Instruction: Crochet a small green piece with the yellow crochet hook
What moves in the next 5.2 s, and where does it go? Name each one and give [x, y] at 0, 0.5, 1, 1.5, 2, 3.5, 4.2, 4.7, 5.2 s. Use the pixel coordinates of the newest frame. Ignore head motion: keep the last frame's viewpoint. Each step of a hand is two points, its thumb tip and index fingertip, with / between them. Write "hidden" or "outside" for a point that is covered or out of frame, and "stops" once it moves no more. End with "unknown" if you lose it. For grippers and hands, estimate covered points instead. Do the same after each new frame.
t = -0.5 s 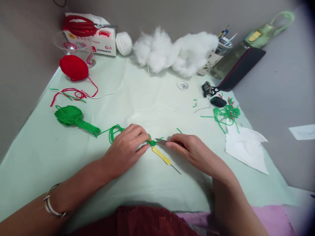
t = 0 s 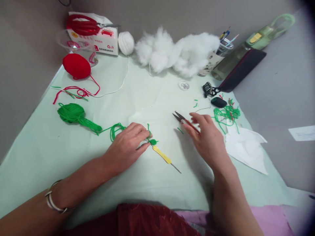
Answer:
yellow crochet hook: [162, 155] [161, 150] outside hidden outside outside outside outside outside
small green crochet piece: [153, 142] [152, 146] outside outside outside outside outside outside outside
left hand: [148, 140]/[150, 140] [152, 148]/[156, 150] outside/[164, 233] unknown
right hand: [183, 124]/[185, 122] [169, 154]/[168, 159] unknown

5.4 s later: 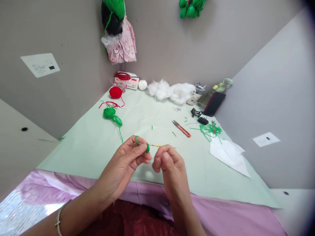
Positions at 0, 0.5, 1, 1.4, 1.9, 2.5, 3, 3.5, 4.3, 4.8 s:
yellow crochet hook: [161, 146] [175, 158] [183, 163] [185, 156] [195, 160] [194, 177] [195, 181] [167, 198] [197, 164] [189, 159]
small green crochet piece: [147, 148] [155, 155] [156, 156] [159, 156] [156, 159] [155, 158] [156, 157] [158, 156] [154, 155] [160, 158]
left hand: [148, 142]/[143, 144] [157, 152]/[153, 146] [160, 154]/[150, 134] [160, 155]/[155, 136] [157, 154]/[155, 138] [157, 156]/[154, 138] [157, 157]/[152, 139] [160, 155]/[157, 140] [159, 151]/[160, 141] [161, 156]/[161, 142]
right hand: [160, 152]/[154, 156] [164, 152]/[161, 152] [168, 156]/[162, 156] [172, 153]/[168, 152] [179, 156]/[171, 160] [172, 166]/[162, 168] [172, 167]/[162, 170] [161, 169]/[153, 161] [174, 157]/[167, 157] [175, 154]/[169, 156]

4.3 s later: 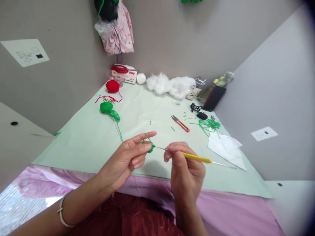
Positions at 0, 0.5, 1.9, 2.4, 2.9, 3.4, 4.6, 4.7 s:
yellow crochet hook: [194, 157] [187, 152] [170, 181] [189, 153] [188, 181] [190, 159] [189, 149] [191, 149]
small green crochet piece: [151, 149] [157, 152] [154, 150] [157, 153] stops
left hand: [156, 145]/[157, 134] [158, 150]/[158, 136] [161, 148]/[160, 137] [161, 150]/[161, 139] [159, 151]/[157, 137] [159, 148]/[158, 136] stops
right hand: [171, 151]/[164, 151] [173, 147]/[167, 149] [162, 156]/[155, 150] [172, 149]/[165, 150] [166, 163]/[157, 157] [173, 153]/[165, 153] [177, 145]/[171, 149] [179, 147]/[172, 151]

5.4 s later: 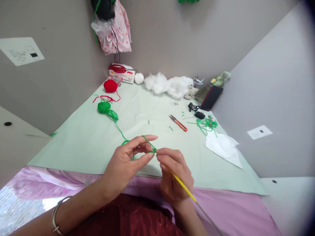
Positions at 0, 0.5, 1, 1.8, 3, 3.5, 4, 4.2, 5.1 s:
yellow crochet hook: [183, 186] [187, 158] [185, 154] [195, 158] [184, 154] [189, 150] [197, 172] [172, 192] [189, 156]
left hand: [156, 151]/[156, 138] [155, 147]/[156, 136] [157, 148]/[154, 134] [155, 148]/[153, 149] [158, 150]/[156, 136] [158, 150]/[157, 135] [157, 151]/[155, 136] [156, 153]/[151, 133] [155, 150]/[156, 136]
right hand: [163, 162]/[154, 159] [170, 152]/[162, 153] [168, 149]/[161, 149] [177, 151]/[168, 151] [169, 149]/[163, 151] [177, 149]/[170, 154] [173, 161]/[163, 161] [161, 163]/[151, 158] [173, 152]/[164, 154]

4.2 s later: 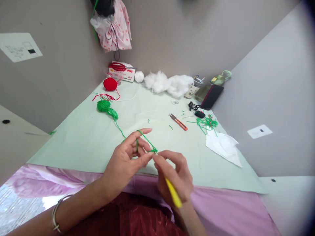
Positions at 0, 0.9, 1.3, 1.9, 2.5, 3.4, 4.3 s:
yellow crochet hook: [172, 191] [189, 155] [191, 164] [186, 154] [196, 160] [195, 152] [189, 171]
left hand: [156, 152]/[151, 132] [155, 149]/[156, 134] [156, 146]/[158, 137] [158, 148]/[158, 139] [153, 147]/[156, 140] [156, 147]/[158, 141] [155, 145]/[156, 137]
right hand: [161, 162]/[151, 157] [173, 151]/[164, 153] [169, 154]/[163, 150] [169, 150]/[163, 150] [177, 154]/[167, 155] [182, 150]/[173, 154] [169, 158]/[161, 154]

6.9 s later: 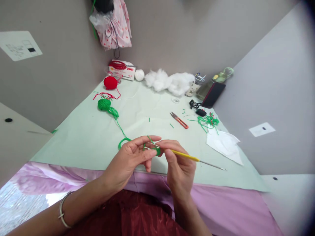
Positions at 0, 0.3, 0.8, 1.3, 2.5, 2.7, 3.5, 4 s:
yellow crochet hook: [183, 155] [190, 150] [167, 183] [183, 163] [194, 171] [187, 178] [186, 156] [188, 153]
left hand: [159, 148]/[160, 139] [158, 146]/[160, 139] [159, 148]/[157, 133] [160, 147]/[160, 135] [157, 148]/[158, 139] [157, 148]/[157, 138] [159, 148]/[160, 137] [159, 145]/[160, 139]
right hand: [169, 148]/[162, 148] [178, 148]/[168, 148] [159, 160]/[152, 153] [164, 154]/[156, 151] [171, 159]/[163, 156] [167, 162]/[160, 158] [169, 151]/[161, 149] [172, 148]/[165, 148]

